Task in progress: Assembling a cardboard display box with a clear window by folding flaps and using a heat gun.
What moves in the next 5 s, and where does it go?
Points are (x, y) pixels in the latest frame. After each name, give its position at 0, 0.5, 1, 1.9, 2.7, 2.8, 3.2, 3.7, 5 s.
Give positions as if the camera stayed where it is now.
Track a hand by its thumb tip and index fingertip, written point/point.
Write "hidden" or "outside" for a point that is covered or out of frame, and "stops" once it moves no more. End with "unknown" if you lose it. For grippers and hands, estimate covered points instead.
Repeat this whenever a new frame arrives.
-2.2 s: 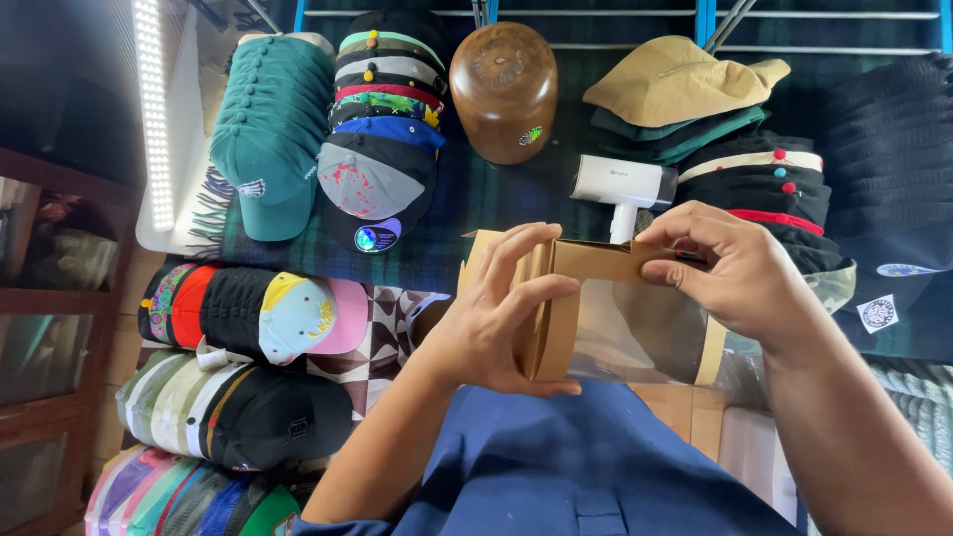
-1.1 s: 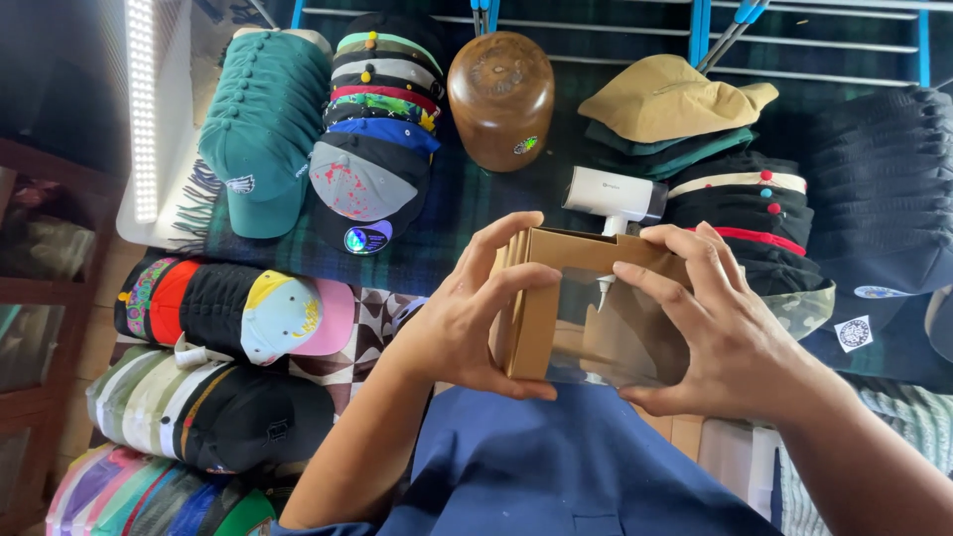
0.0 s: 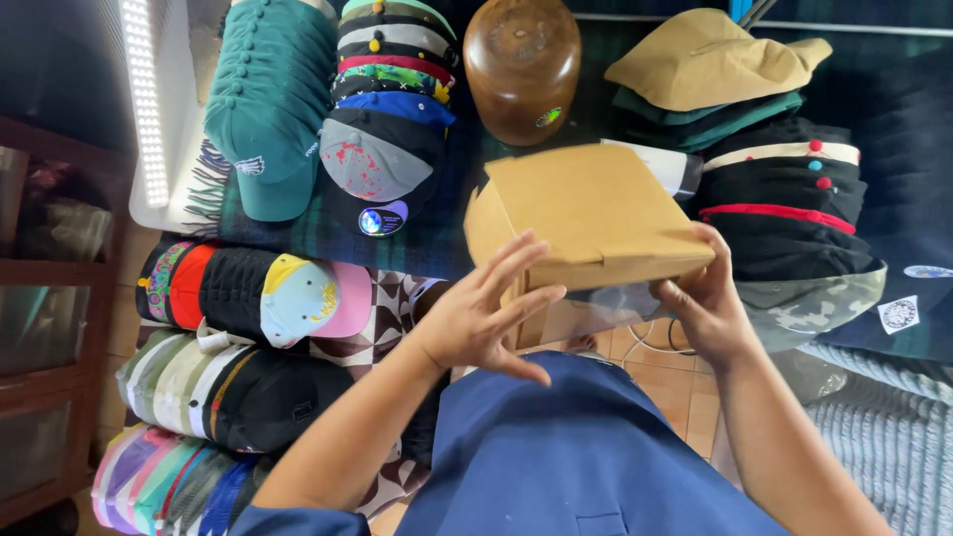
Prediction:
brown cardboard window box: (588, 238) (534, 211) (519, 204) (525, 206) (545, 184) (540, 179) (540, 179) (539, 187) (520, 168)
left hand: (555, 378)/(560, 291) (493, 289)/(494, 268) (518, 294)/(518, 292) (479, 257)/(463, 226) (468, 260)/(459, 207) (448, 249)/(446, 199) (457, 136)/(446, 96) (510, 132)/(496, 108) (439, 145)/(442, 123)
right hand: (663, 287)/(698, 224) (579, 304)/(595, 285) (544, 295)/(538, 287) (603, 267)/(621, 249) (616, 271)/(626, 226) (641, 252)/(646, 210) (642, 172)/(641, 141) (616, 179)/(614, 147) (607, 183)/(594, 162)

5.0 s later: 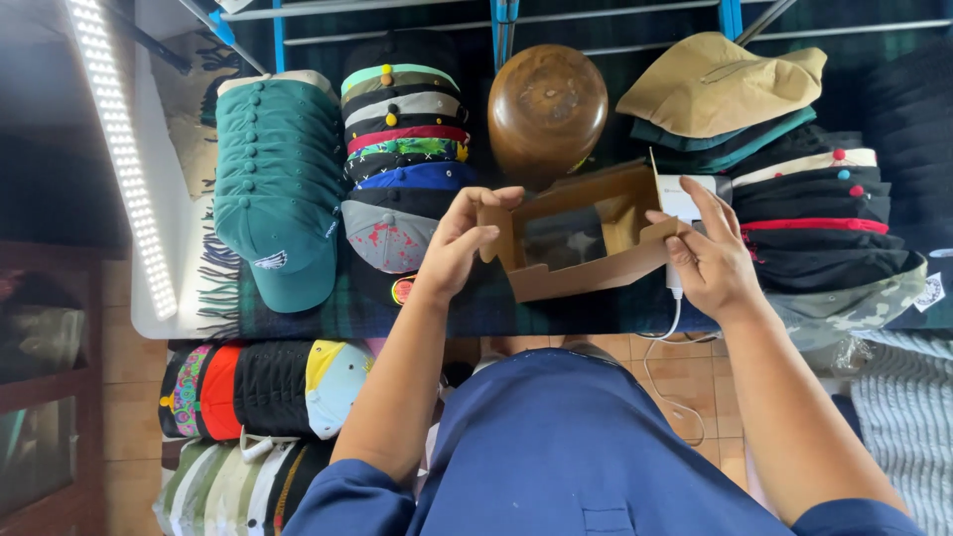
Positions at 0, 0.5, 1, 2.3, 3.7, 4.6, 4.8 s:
brown cardboard window box: (581, 234) (610, 230) (603, 244) (584, 232) (592, 231) stops
left hand: (500, 227)/(499, 205) (557, 285)/(519, 220) (576, 264)/(558, 243) (546, 227)/(543, 207) (562, 249)/(564, 233) (551, 262)/(537, 216) (535, 257)/(503, 217)
right hand: (674, 237)/(654, 217) (671, 234)/(689, 216) (659, 237)/(677, 224) (627, 247)/(619, 219) (628, 246)/(613, 230) (673, 236)/(674, 193) (665, 230)/(657, 204)

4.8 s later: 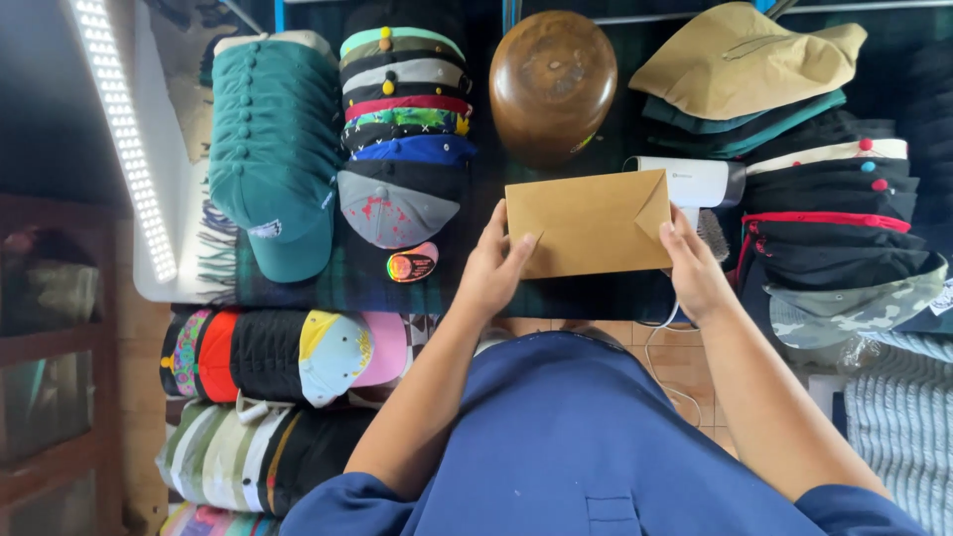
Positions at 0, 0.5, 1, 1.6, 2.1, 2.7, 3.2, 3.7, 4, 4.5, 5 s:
brown cardboard window box: (588, 223) (633, 239) (668, 404) (607, 352) (907, 263) hidden hidden hidden hidden hidden hidden
left hand: (529, 240)/(500, 197) (481, 291)/(518, 223) (480, 264)/(518, 222) (499, 265)/(525, 272) unknown
right hand: (667, 219)/(661, 191) (774, 321)/(749, 262) (761, 360)/(733, 304) (757, 330)/(717, 269) outside unknown

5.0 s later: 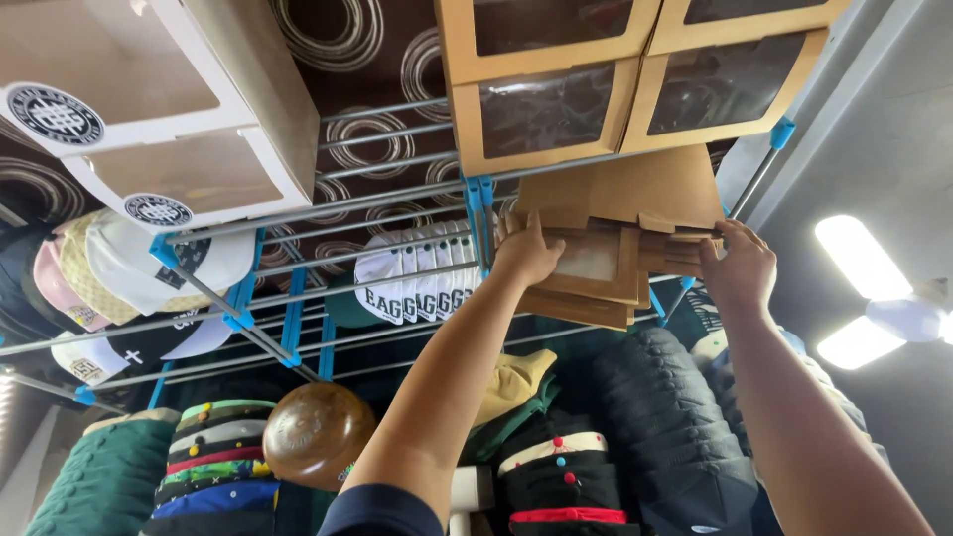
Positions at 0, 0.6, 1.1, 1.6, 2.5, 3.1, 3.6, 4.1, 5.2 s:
brown cardboard window box: (618, 226) (650, 261) (687, 445) (610, 388) outside outside outside outside outside
left hand: (569, 240)/(533, 208) (560, 227)/(547, 240) (563, 297)/(520, 334) (347, 338)/(410, 326) outside outside outside outside outside
right hand: (706, 243)/(720, 225) (755, 278)/(763, 269) outside (688, 474)/(668, 484) outside outside outside outside outside

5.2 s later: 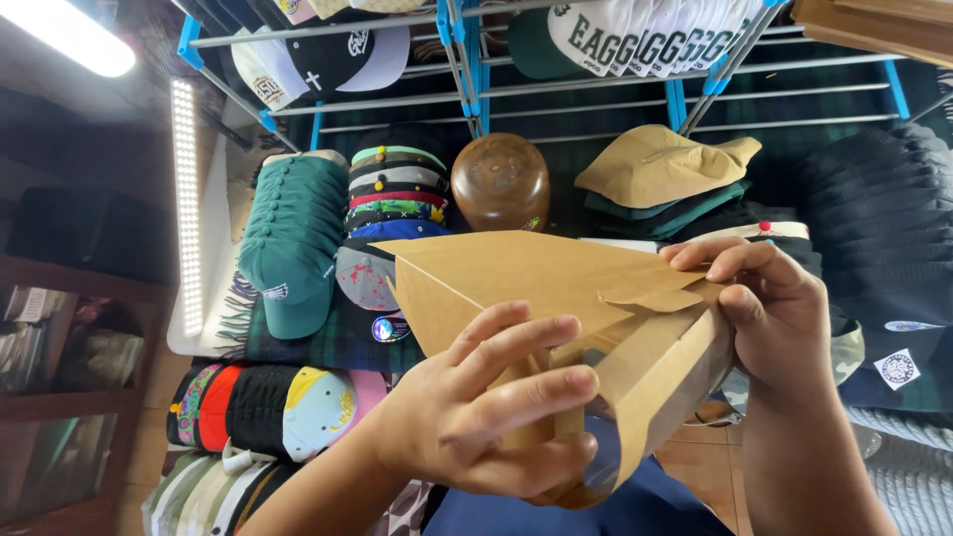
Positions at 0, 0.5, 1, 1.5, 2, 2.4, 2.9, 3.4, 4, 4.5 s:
brown cardboard window box: (566, 342) (577, 347) (566, 305) (567, 334) (575, 346) (571, 351) (558, 355) (536, 372) (538, 388) (553, 387)
left hand: (590, 445)/(580, 420) (572, 441)/(595, 415) (510, 370)/(539, 349) (477, 388)/(528, 360) (499, 389)/(547, 371) (528, 425)/(545, 343) (528, 418)/(542, 338) (493, 406)/(549, 364) (486, 425)/(556, 388) (496, 412)/(561, 388)
right hand: (730, 299)/(710, 281) (713, 288)/(721, 291) (656, 298)/(672, 299) (632, 325)/(639, 325) (632, 330)/(644, 325) (629, 311)/(635, 312) (602, 310)/(595, 301) (594, 345)/(569, 337) (597, 362)/(574, 364) (619, 373)/(571, 350)

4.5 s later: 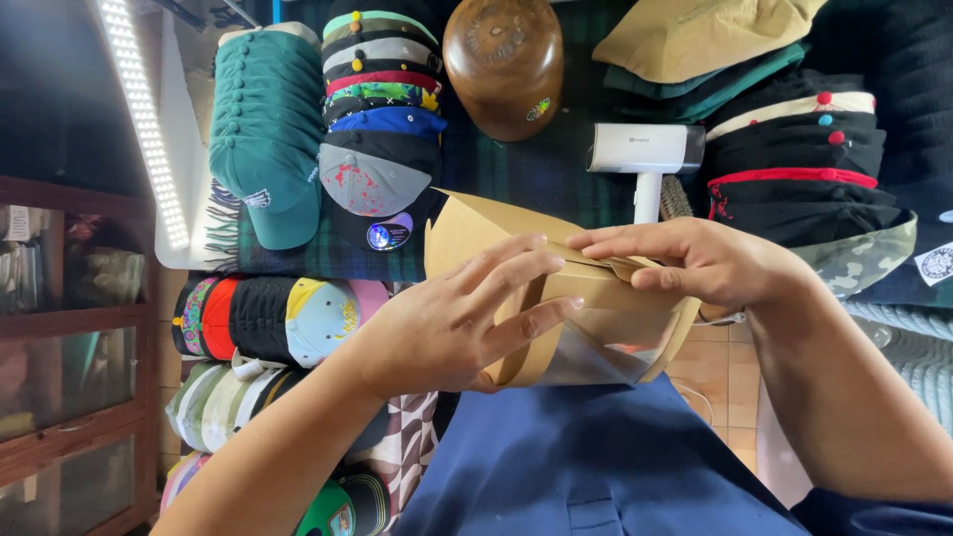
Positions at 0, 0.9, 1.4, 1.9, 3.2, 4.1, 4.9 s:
brown cardboard window box: (563, 295) (576, 269) (565, 295) (554, 299) (564, 307) stops
left hand: (498, 324)/(573, 297) (505, 328)/(577, 254) (491, 390)/(555, 263) (493, 394)/(556, 290) (523, 400)/(552, 277) (516, 417)/(552, 290) (512, 411)/(545, 285)
right hand: (639, 278)/(583, 253) (648, 231)/(624, 220) (623, 283)/(627, 257) (610, 274)/(616, 265) (617, 275)/(625, 267) (619, 290)/(611, 261) (635, 299)/(617, 255)

